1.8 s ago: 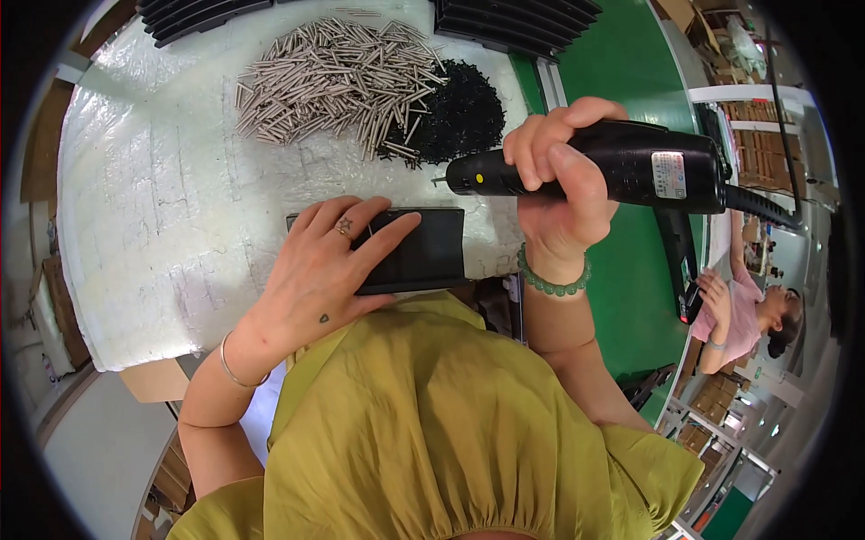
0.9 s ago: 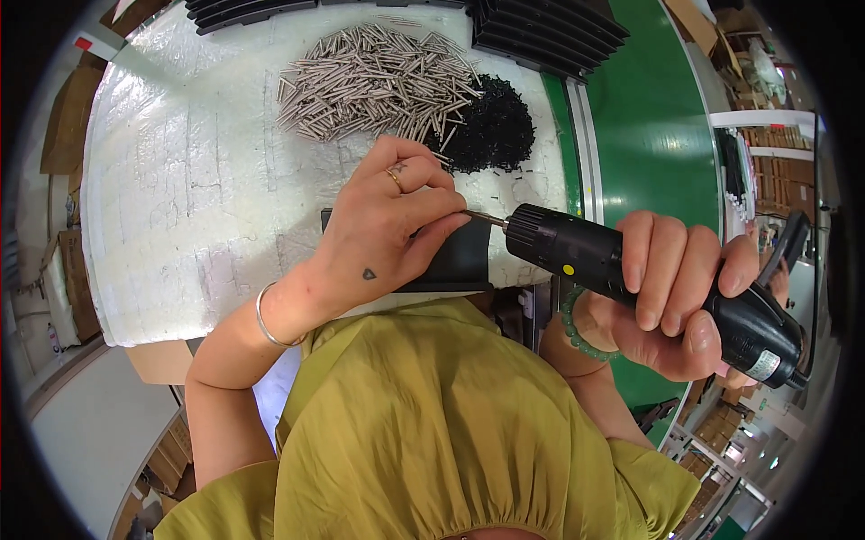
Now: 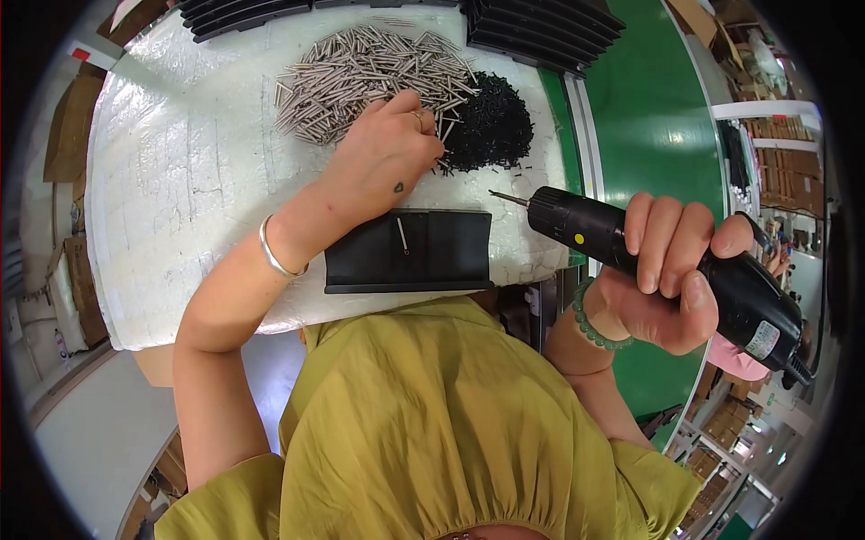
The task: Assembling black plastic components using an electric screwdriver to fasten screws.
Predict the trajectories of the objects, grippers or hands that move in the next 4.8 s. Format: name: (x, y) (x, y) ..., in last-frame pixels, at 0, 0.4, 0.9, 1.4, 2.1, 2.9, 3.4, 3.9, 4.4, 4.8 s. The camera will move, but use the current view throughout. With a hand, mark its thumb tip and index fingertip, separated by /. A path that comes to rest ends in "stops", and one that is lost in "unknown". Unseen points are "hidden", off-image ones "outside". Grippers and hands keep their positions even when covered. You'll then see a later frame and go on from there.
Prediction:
black electric screwdriver: (655, 263) (635, 257) (581, 259) (564, 247) (535, 265) (576, 175) (606, 200) (616, 250) (624, 290) (626, 274)
black plastic panel: (407, 251) (407, 251) (407, 251) (407, 251) (407, 251) (407, 251) (404, 269) (379, 237) stops
left hand: (426, 160)/(433, 151) (419, 190)/(419, 185) (402, 236)/(406, 226) (403, 232)/(405, 225) (413, 239)/(411, 228) (418, 268)/(422, 223) (378, 305)/(391, 249) (378, 216)/(385, 191) (437, 219)/(437, 202) (442, 201)/(448, 179)
right hand: (692, 294)/(725, 247) (682, 299)/(716, 244) (580, 283)/(624, 219) (561, 267)/(593, 197) (488, 304)/(537, 251) (554, 164)/(580, 95) (613, 202)/(645, 119) (676, 315)/(720, 236) (669, 376)/(737, 315) (648, 324)/(698, 265)

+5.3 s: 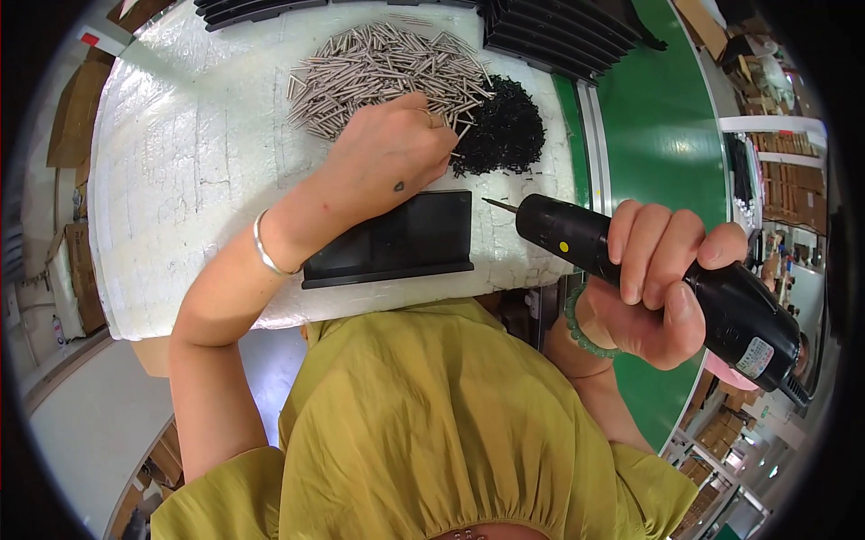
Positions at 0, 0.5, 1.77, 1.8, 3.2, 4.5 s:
black electric screwdriver: (651, 273) (639, 265) (488, 232) (485, 232) (602, 196) (647, 312)
black plastic panel: (388, 239) (388, 239) (388, 239) (388, 239) (388, 239) (413, 259)
small metal spring: hidden (411, 161) (367, 211) (366, 211) (371, 231) hidden
left hand: (433, 158)/(428, 153) (425, 154)/(425, 149) (359, 218)/(357, 211) (359, 217)/(357, 211) (382, 261)/(377, 216) (477, 236)/(503, 209)
right hand: (676, 305)/(718, 250) (668, 297)/(709, 243) (483, 260)/(502, 169) (481, 261)/(499, 170) (596, 190)/(620, 107) (680, 375)/(723, 327)

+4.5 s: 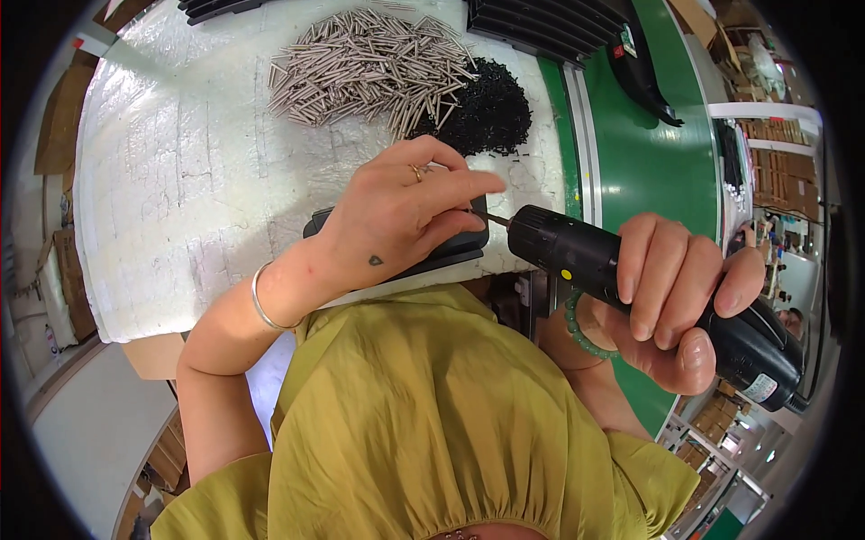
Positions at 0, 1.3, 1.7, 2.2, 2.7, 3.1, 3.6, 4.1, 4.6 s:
black electric screwdriver: (649, 288) (659, 243) (665, 247) (600, 249) (585, 235) (565, 228) (547, 207) (693, 180) (657, 182)
black plastic panel: (401, 243) (400, 237) (400, 237) (400, 237) (400, 237) (400, 237) (400, 237) (405, 232) (356, 233)
small metal spring: hidden hidden (445, 114) (408, 202) (410, 200) (410, 202) (415, 202) hidden hidden
left hand: (467, 217)/(494, 188) (446, 132)/(441, 113) (442, 113)/(441, 108) (396, 212)/(400, 201) (399, 209)/(399, 202) (401, 210)/(400, 205) (405, 219)/(406, 210) (401, 278)/(419, 205) (332, 231)/(337, 186)
right hand: (686, 353)/(728, 302) (690, 265)/(730, 219) (693, 274)/(734, 225) (602, 277)/(640, 212) (572, 263)/(609, 191) (534, 247)/(570, 168) (468, 209)/(510, 145) (691, 160)/(711, 128) (663, 165)/(677, 136)

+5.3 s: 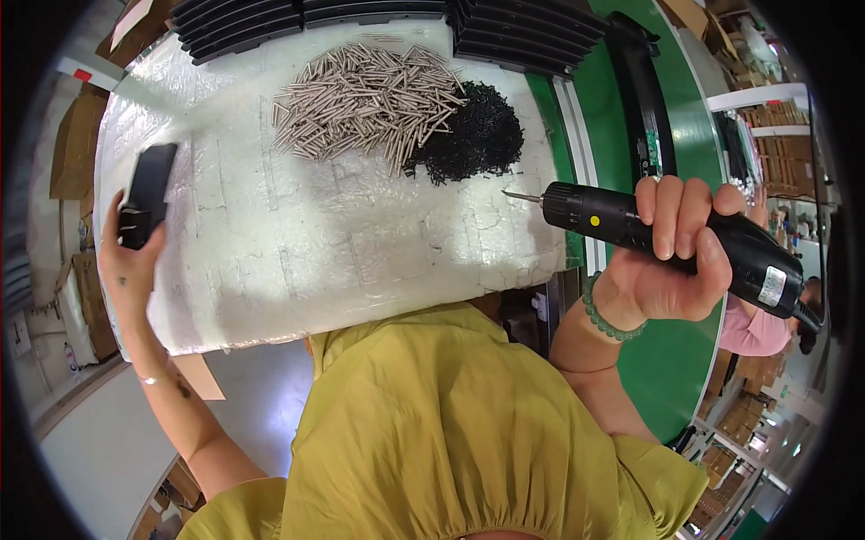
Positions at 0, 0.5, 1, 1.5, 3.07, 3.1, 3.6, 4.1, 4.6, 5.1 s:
black electric screwdriver: (672, 236) (660, 263) (661, 268) (653, 297) (651, 232) (649, 233) (653, 237) (553, 238) (474, 229) (458, 232)
black plastic panel: (146, 197) (145, 239) stops
left hand: (161, 230)/(128, 194) (442, 216)/(460, 185) (462, 218)/(459, 206) (443, 213)/(451, 198) (341, 196)/(337, 158) (322, 167)/(322, 140) (293, 154)/(302, 133) (344, 240)/(344, 228) (353, 245)/(354, 233) (357, 244)/(352, 237)
right hand: (707, 241)/(725, 186) (731, 307)/(757, 253) (733, 334)/(764, 275) (701, 333)/(736, 278) (706, 257)/(727, 199) (705, 259)/(726, 201) (699, 260)/(723, 204) (591, 270)/(621, 180) (479, 255)/(488, 166) (462, 265)/(468, 181)

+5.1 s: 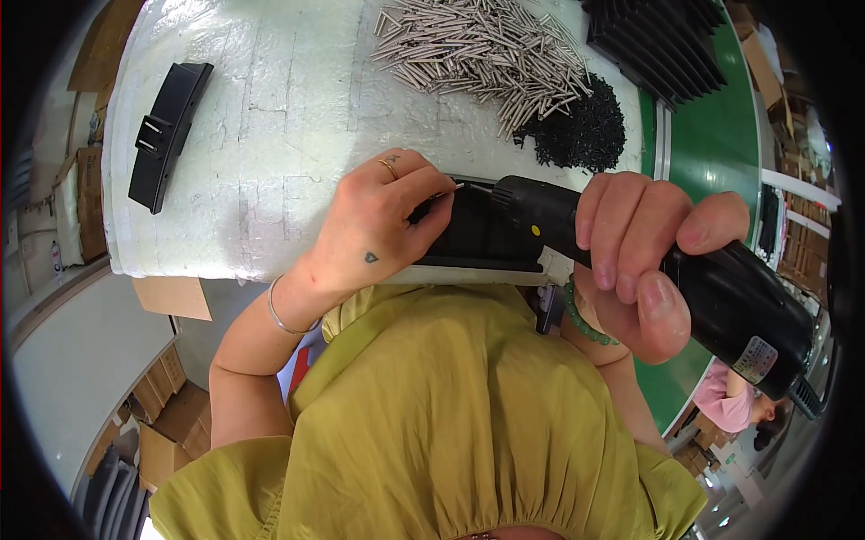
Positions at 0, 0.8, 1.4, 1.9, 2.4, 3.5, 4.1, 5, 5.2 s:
black electric screwdriver: (658, 266) (648, 281) (732, 245) (730, 253) (745, 337) (713, 336) (686, 332) (686, 302) (673, 307)
black plastic panel: (462, 224) (462, 224) (495, 238) (488, 235) stops
small metal spring: (457, 188) (463, 193) (497, 217) hidden hidden (507, 223) stops
left hand: (441, 200)/(443, 191) (453, 220)/(455, 210) (477, 278)/(517, 209) (574, 204)/(591, 181) (605, 210)/(604, 192) (410, 63)/(411, 59) (486, 211)/(499, 205) (493, 211)/(493, 207) (490, 216)/(487, 210)
right hand: (642, 294)/(694, 230) (522, 280)/(598, 213) (730, 216)/(748, 205) (726, 230)/(743, 218) (753, 371)/(782, 347) (727, 364)/(765, 332) (670, 363)/(722, 330) (640, 313)/(697, 273) (606, 306)/(666, 265)

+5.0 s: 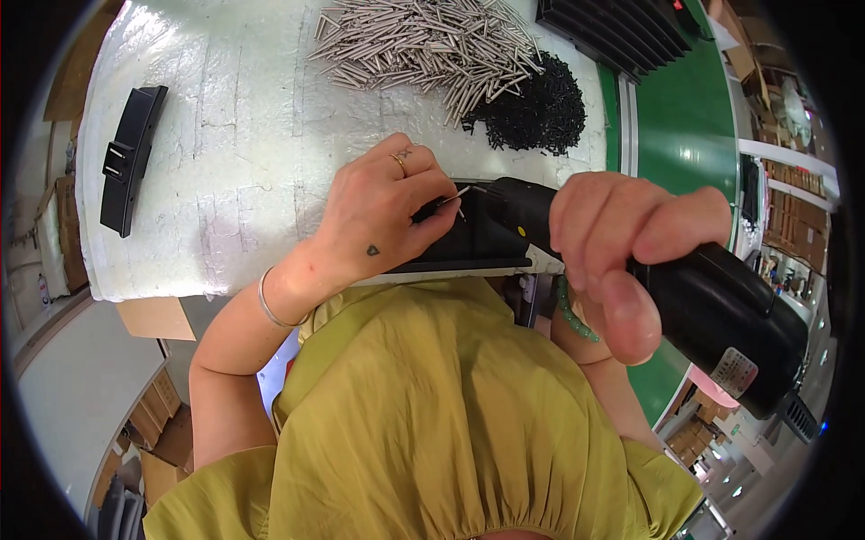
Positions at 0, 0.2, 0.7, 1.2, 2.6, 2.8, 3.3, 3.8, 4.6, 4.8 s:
black electric screwdriver: (651, 277) (634, 284) (716, 229) (697, 217) (716, 290) (713, 290) (693, 322) (697, 304) (628, 280) (594, 258)
black plastic panel: (446, 227) (446, 227) (449, 224) (360, 164) (400, 219) stops
small metal spring: hidden hidden hidden hidden hidden hidden hidden (318, 19) (382, 189) (383, 185)
left hand: (445, 203)/(443, 199) (442, 208)/(437, 202) (443, 250)/(482, 188) (306, 174)/(356, 152) (521, 192)/(529, 183) (509, 194)/(521, 182) (478, 200)/(512, 191) (316, 24)/(326, 12) (365, 203)/(369, 191) (368, 201)/(368, 194)
right hand: (599, 294)/(662, 241) (554, 290)/(620, 236) (714, 219)/(738, 175) (695, 194)/(714, 163) (759, 354)/(794, 314) (756, 357)/(789, 318) (719, 405)/(765, 368) (720, 342)/(763, 299) (633, 328)/(697, 263) (584, 287)/(639, 212)

